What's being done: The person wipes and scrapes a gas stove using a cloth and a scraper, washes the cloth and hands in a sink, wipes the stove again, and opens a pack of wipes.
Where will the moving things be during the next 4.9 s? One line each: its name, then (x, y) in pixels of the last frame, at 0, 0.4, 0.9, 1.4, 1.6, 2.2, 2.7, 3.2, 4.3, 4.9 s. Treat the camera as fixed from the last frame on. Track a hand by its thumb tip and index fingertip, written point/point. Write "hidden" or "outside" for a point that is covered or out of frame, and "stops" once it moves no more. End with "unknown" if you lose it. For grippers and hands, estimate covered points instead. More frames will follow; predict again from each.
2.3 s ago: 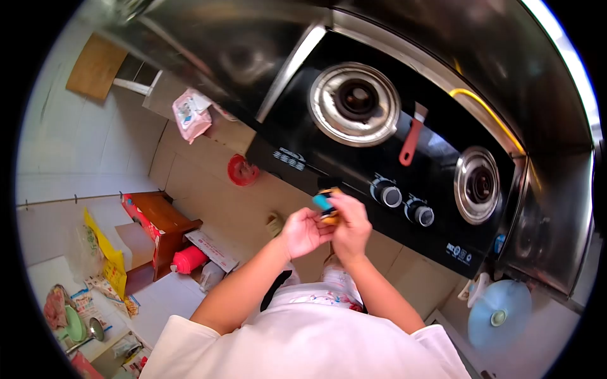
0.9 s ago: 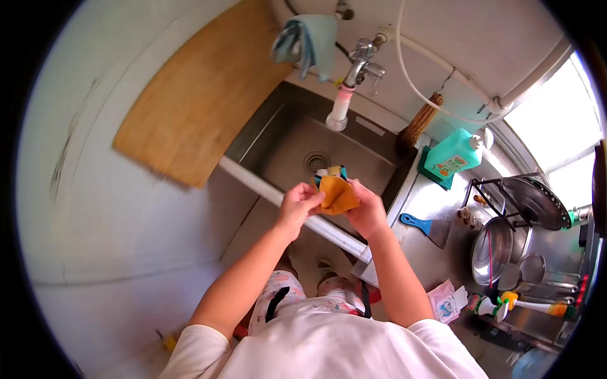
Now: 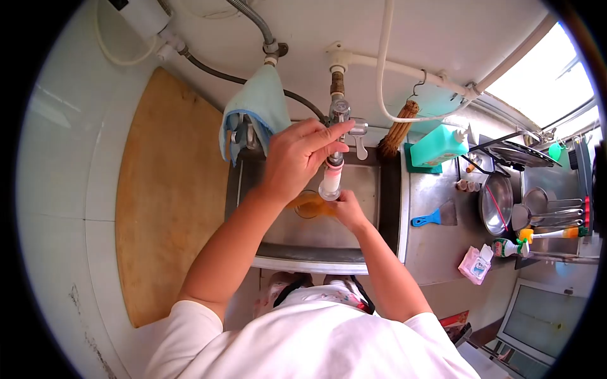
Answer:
orange and teal patterned cloth: (314, 206) (320, 212) (317, 213) (322, 222) (319, 218) (309, 206) (317, 222) (318, 231) (324, 205) (324, 206)
left hand: (341, 146)/(352, 119) (353, 146)/(356, 126) (309, 198)/(325, 199) (321, 191)/(332, 198) (320, 192)/(328, 198) (307, 191)/(315, 195) (318, 205)/(322, 203) (320, 195)/(328, 202) (318, 205)/(316, 195) (327, 195)/(335, 190)
right hand: (322, 198)/(321, 200) (323, 198)/(320, 197) (311, 205)/(313, 204) (316, 193)/(319, 199) (311, 195)/(317, 197) (311, 196)/(317, 199) (317, 194)/(323, 188) (311, 198)/(315, 203) (330, 200)/(333, 197) (321, 194)/(326, 181)

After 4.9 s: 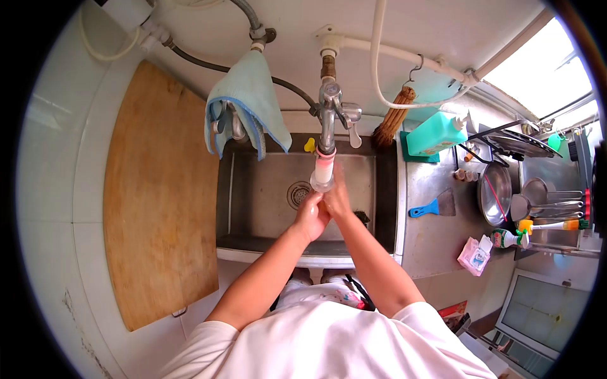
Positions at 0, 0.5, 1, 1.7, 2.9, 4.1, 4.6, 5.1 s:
orange and teal patterned cloth: (317, 198) (317, 200) (326, 197) (339, 192) (397, 221) hidden hidden (347, 211)
dark steel wool scrubber: (361, 219) (361, 219) (361, 219) (361, 219) (362, 219) (355, 186) stops
left hand: (320, 186)/(328, 181) (310, 182)/(319, 180) (325, 206)/(315, 189) (357, 129)/(333, 150) (355, 225)/(364, 214) (388, 235)/(379, 227) (374, 227)/(358, 215) (343, 217)/(339, 202)
right hand: (314, 186)/(319, 172) (316, 181)/(319, 176) (303, 187)/(305, 187) (328, 206)/(334, 194) (390, 215)/(392, 200) (378, 211)/(374, 227) (353, 210)/(351, 224) (375, 194)/(348, 191)

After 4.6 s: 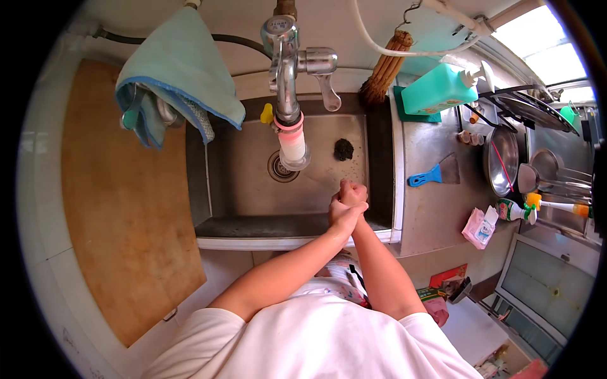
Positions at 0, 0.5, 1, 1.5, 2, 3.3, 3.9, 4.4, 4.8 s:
orange and teal patterned cloth: hidden (333, 188) (317, 189) (309, 211) (391, 264) (546, 256) (561, 226) (554, 206) (555, 201)
left hand: (367, 202)/(348, 187) (328, 196)/(323, 175) (312, 207)/(301, 190) (308, 210)/(314, 184) (387, 288)/(409, 239) (547, 256)/(545, 255) (555, 232)/(557, 231) (554, 219)/(557, 216) (555, 216)/(557, 212)
right hand: (341, 182)/(341, 198) (366, 166)/(332, 162) (330, 186)/(329, 187) (365, 170)/(367, 165) (412, 260)/(404, 247) (543, 262)/(544, 256) (560, 230)/(561, 226) (552, 209)/(556, 203) (552, 205)/(556, 197)

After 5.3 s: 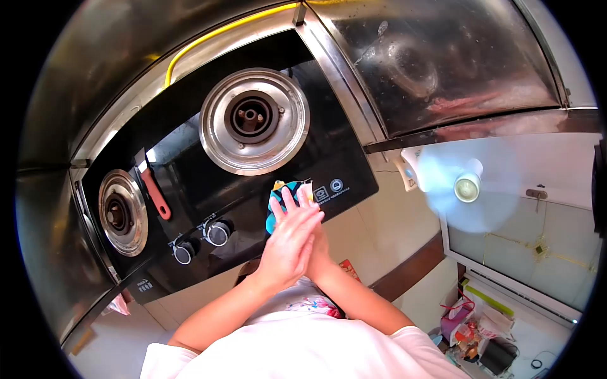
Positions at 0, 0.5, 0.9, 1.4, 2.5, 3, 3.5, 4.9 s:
orange and teal patterned cloth: (287, 201) (352, 175) (330, 155) (289, 188) (208, 260) (159, 273) (134, 278) (152, 256)
left hand: (311, 238)/(321, 214) (363, 222)/(373, 198) (350, 212)/(359, 192) (327, 229)/(337, 213) (256, 274)/(255, 264) (197, 301)/(190, 294) (159, 316)/(153, 314) (150, 298)/(146, 291)
right hand: (283, 221)/(280, 195) (344, 191)/(357, 164) (318, 173)/(322, 143) (286, 208)/(280, 183) (221, 277)/(196, 263) (170, 291)/(149, 279) (143, 289)/(125, 277) (161, 270)/(146, 251)

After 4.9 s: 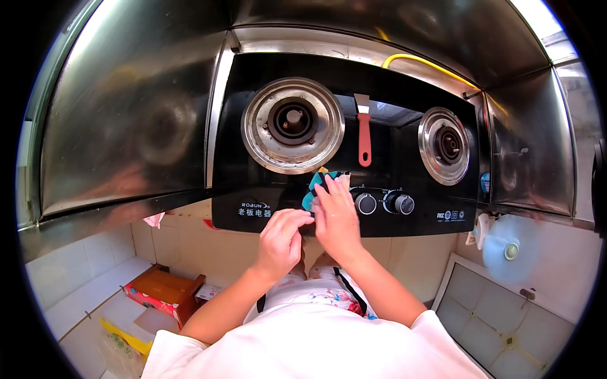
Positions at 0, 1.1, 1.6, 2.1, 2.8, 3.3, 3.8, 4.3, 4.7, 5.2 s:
orange and teal patterned cloth: (324, 188) (335, 168) (307, 207) (386, 184) (291, 182) (238, 170) (245, 81) (345, 75) (392, 97) (413, 105)
red-handled scraper: (364, 132) (364, 132) (362, 123) (406, 146) (346, 138) (286, 143) (327, 102) (386, 105) (428, 121) (440, 131)
left hand: (295, 229)/(308, 219) (255, 222)/(261, 221) (305, 217)/(305, 203) (384, 188)/(388, 181) (301, 193)/(301, 181) (254, 185)/(235, 162) (254, 95)/(252, 71) (343, 103)/(361, 81) (385, 114)/(401, 106) (401, 117)/(418, 117)
right hand: (321, 207)/(325, 179) (339, 188)/(337, 163) (350, 143)/(370, 126) (409, 163)/(417, 154) (363, 160)/(367, 145) (301, 150)/(302, 134) (339, 114)/(346, 103) (391, 120)/(401, 115) (431, 135)/(439, 136) (443, 146)/(449, 144)

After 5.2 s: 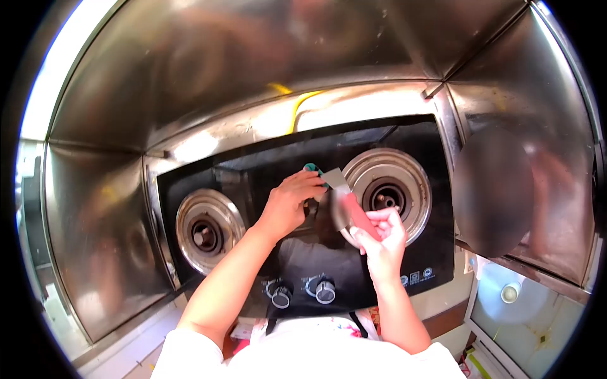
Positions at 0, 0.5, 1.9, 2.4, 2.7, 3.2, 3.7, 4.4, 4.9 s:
orange and teal patterned cloth: (314, 175) (250, 266) (209, 350) (204, 347) (183, 349) (165, 337) (169, 336) (119, 319) (85, 270)
red-handled scraper: (351, 204) (314, 244) (317, 238) (317, 238) (317, 238) (317, 238) (317, 238) hidden hidden
left hand: (300, 199)/(323, 190) (227, 254)/(238, 242) (210, 357)/(195, 339) (200, 349)/(198, 342) (185, 354)/(178, 344) (169, 343)/(164, 332) (161, 336)/(164, 327) (120, 326)/(115, 318) (86, 272)/(84, 268)
right hand: (352, 229)/(367, 219) (318, 252)/(317, 253) (208, 353)/(208, 349) (209, 350)/(203, 344) (180, 337)/(162, 320) (160, 336)/(161, 327) (164, 330)/(167, 328) (121, 317)/(119, 312) (84, 271)/(84, 268)

